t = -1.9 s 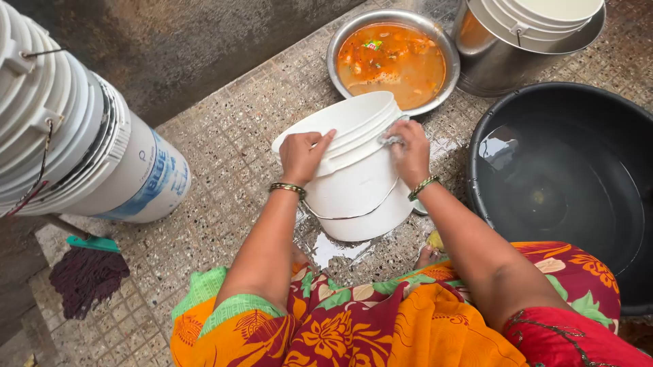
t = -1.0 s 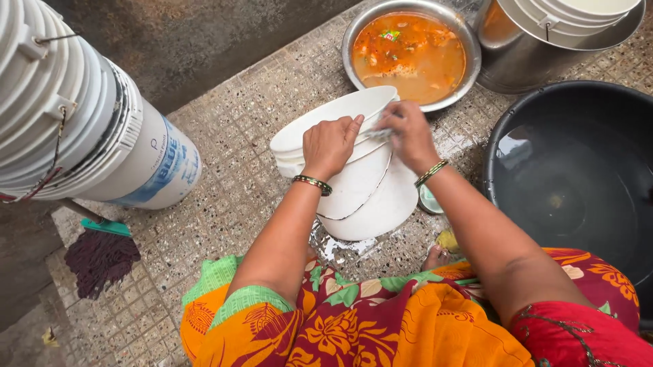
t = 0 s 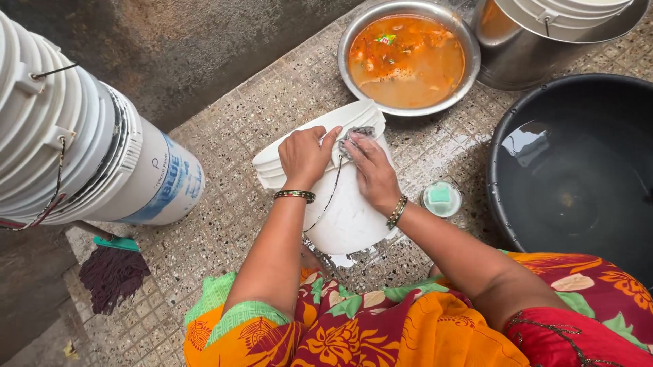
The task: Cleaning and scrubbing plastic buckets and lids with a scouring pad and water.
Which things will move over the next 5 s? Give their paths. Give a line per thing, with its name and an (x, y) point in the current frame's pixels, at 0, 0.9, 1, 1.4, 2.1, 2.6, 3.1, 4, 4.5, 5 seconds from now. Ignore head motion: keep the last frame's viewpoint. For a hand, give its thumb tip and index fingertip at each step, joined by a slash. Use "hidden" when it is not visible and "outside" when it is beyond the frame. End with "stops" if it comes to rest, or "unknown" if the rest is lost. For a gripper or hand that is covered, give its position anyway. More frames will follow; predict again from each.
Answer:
white plastic bucket with wire handle: (335, 181) (339, 180) (343, 177) (348, 169) (342, 165) (339, 167) (342, 155) (336, 167) (330, 170) (325, 167)
grey scouring pad: (357, 138) (370, 133) (372, 133) (390, 128) (350, 192) (332, 214) (345, 180) (380, 149) (328, 179) (311, 183)
left hand: (340, 130)/(322, 149) (338, 130)/(321, 151) (337, 128)/(321, 149) (350, 128)/(331, 147) (315, 128)/(311, 139) (302, 133)/(299, 149) (303, 138)/(301, 151) (306, 130)/(300, 150) (322, 137)/(302, 149) (302, 140)/(276, 144)
right hand: (361, 164)/(347, 143) (371, 154)/(361, 138) (366, 158)/(359, 142) (389, 148)/(377, 136) (353, 187)/(350, 171) (328, 231)/(325, 194) (344, 170)/(346, 139) (380, 139)/(383, 155) (334, 167)/(346, 134) (305, 206)/(308, 163)

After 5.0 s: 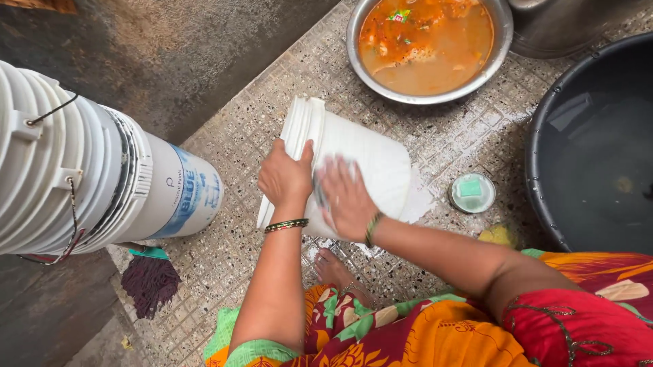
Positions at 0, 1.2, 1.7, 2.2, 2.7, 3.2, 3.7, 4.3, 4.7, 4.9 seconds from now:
white plastic bucket with wire handle: (339, 171) (325, 166) (337, 175) (348, 167) (344, 169) (343, 168) (335, 167) (332, 165) (329, 172) (328, 166)
grey scouring pad: (326, 187) (341, 179) (366, 148) (348, 155) (353, 164) (346, 144) (345, 203) (356, 206) (366, 156) (355, 210)
left hand: (311, 146)/(287, 152) (290, 138)/(264, 124) (315, 146)/(290, 148) (327, 134)/(302, 144) (340, 147)/(306, 146) (318, 135)/(295, 143) (308, 138)/(283, 121) (300, 133)/(276, 118) (301, 139)/(277, 125) (290, 133)/(266, 122)
right hand: (323, 210)/(321, 168) (333, 203)/(334, 166) (359, 147)/(363, 132) (340, 164)/(342, 139) (346, 170)/(347, 145) (339, 153)/(346, 123) (336, 228)/(327, 186) (357, 224)/(344, 196) (357, 161)/(358, 144) (361, 221)/(346, 196)

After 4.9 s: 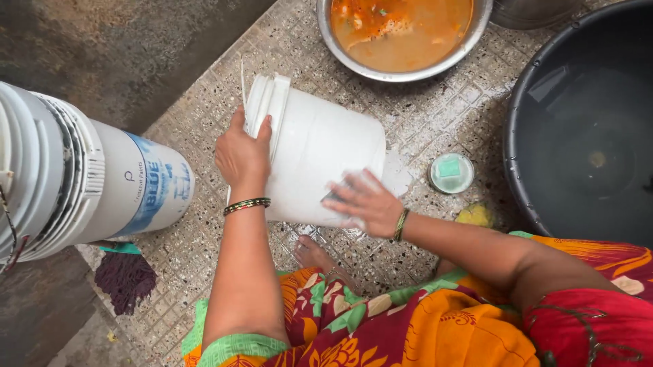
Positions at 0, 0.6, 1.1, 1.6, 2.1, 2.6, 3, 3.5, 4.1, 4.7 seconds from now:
white plastic bucket with wire handle: (309, 153) (331, 151) (331, 161) (359, 134) (327, 157) (314, 162) (308, 147) (342, 131) (340, 137) (333, 142)
grey scouring pad: (340, 198) (351, 111) (342, 130) (349, 94) (350, 121) (330, 104) (358, 123) (344, 135) (342, 100) (332, 128)
left hand: (267, 118)/(239, 106) (299, 140)/(280, 139) (316, 131)/(292, 126) (317, 142)/(295, 128) (318, 142)/(294, 114) (301, 150)/(264, 127) (276, 133)/(246, 109) (303, 152)/(287, 133) (305, 136)/(276, 114) (310, 134)/(277, 129)
right hand: (346, 209)/(331, 183) (336, 140)/(338, 106) (323, 179)/(318, 132) (340, 97)/(346, 71) (342, 113)/(348, 93) (318, 97)/(321, 94) (341, 121)/(342, 104) (339, 138)/(331, 108) (333, 100)/(338, 80) (320, 146)/(321, 108)

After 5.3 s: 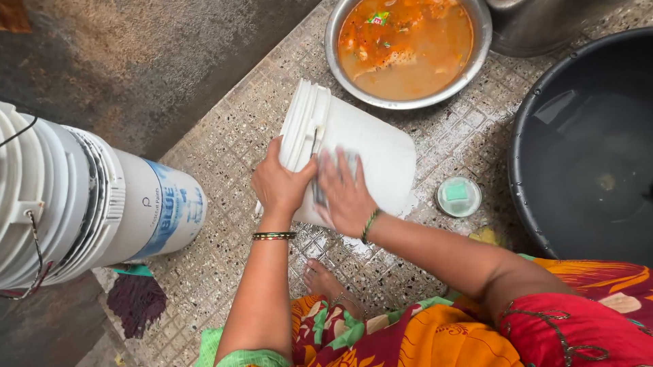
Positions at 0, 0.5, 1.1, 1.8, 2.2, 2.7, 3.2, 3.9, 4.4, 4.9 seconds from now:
white plastic bucket with wire handle: (342, 160) (338, 158) (337, 166) (327, 157) (331, 162) (327, 169) (329, 168) stops
grey scouring pad: (332, 180) (360, 158) (421, 169) (416, 166) (459, 192) (446, 161) (327, 169) (333, 147) (346, 128) (344, 203)
left hand: (318, 162)/(285, 142) (312, 152)/(278, 130) (271, 149)/(265, 133) (332, 155)/(305, 135) (313, 138)/(292, 129) (304, 136)/(293, 128) (300, 133)/(291, 120) (314, 140)/(302, 128) (329, 136)/(322, 118) (314, 130)/(301, 120)
right hand: (321, 198)/(328, 151) (347, 175)/(359, 134) (426, 146)/(404, 153) (421, 142)/(413, 156) (448, 204)/(461, 184) (447, 160)/(449, 152) (323, 194)/(319, 146) (328, 170)/(323, 123) (339, 139)/(347, 105) (338, 245)/(334, 198)

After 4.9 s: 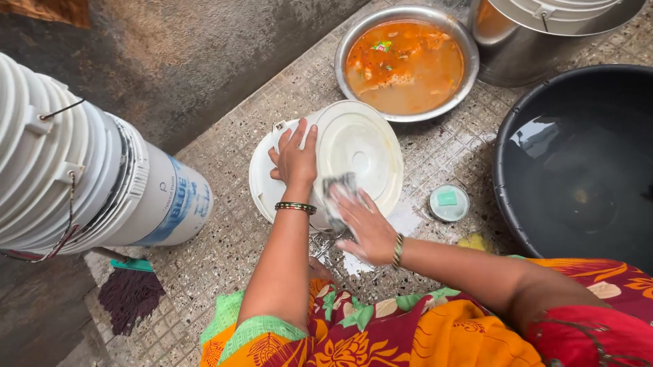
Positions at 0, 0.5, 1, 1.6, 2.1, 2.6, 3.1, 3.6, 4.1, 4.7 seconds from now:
grey scouring pad: (342, 198) (343, 217) (333, 211) (396, 175) (386, 132) (370, 129) (354, 155) (357, 174) (382, 166) (342, 198)
right hand: (334, 238)/(332, 192) (349, 255)/(336, 218) (335, 253)/(329, 209) (376, 197)/(386, 160) (359, 156)/(369, 121) (346, 151)/(352, 113) (339, 176)/(338, 141) (334, 211)/(346, 160) (368, 185)/(382, 144) (338, 241)/(330, 194)

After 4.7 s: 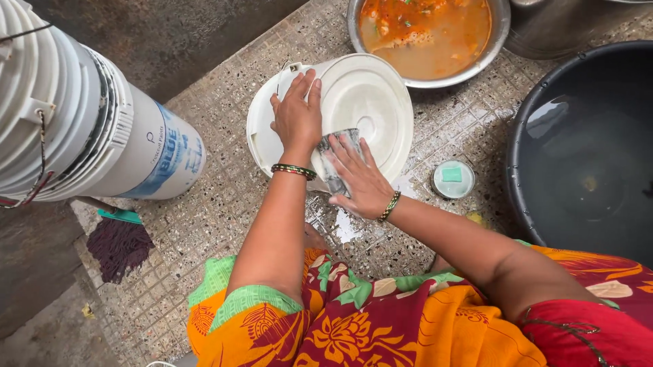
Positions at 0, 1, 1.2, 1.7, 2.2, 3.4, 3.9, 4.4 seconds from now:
white plastic bucket with wire handle: (334, 125) (333, 125) (334, 125) (333, 125) (331, 121) (333, 109) (368, 135) (363, 128)
grey scouring pad: (340, 158) (345, 147) (390, 81) (349, 98) (334, 167) (474, 178) stops
left hand: (318, 85)/(312, 75) (321, 89)/(315, 77) (317, 87)/(315, 73) (315, 83)/(314, 75) (317, 81)/(313, 72) (340, 79)/(330, 65) (379, 98)/(370, 83) (361, 88)/(354, 72)
right hand: (333, 205)/(329, 155) (322, 182)/(326, 130) (355, 107)/(366, 61) (326, 132)/(325, 89) (323, 210)/(324, 163) (444, 118)/(440, 111) (541, 139)/(518, 142) (565, 137)/(579, 135)

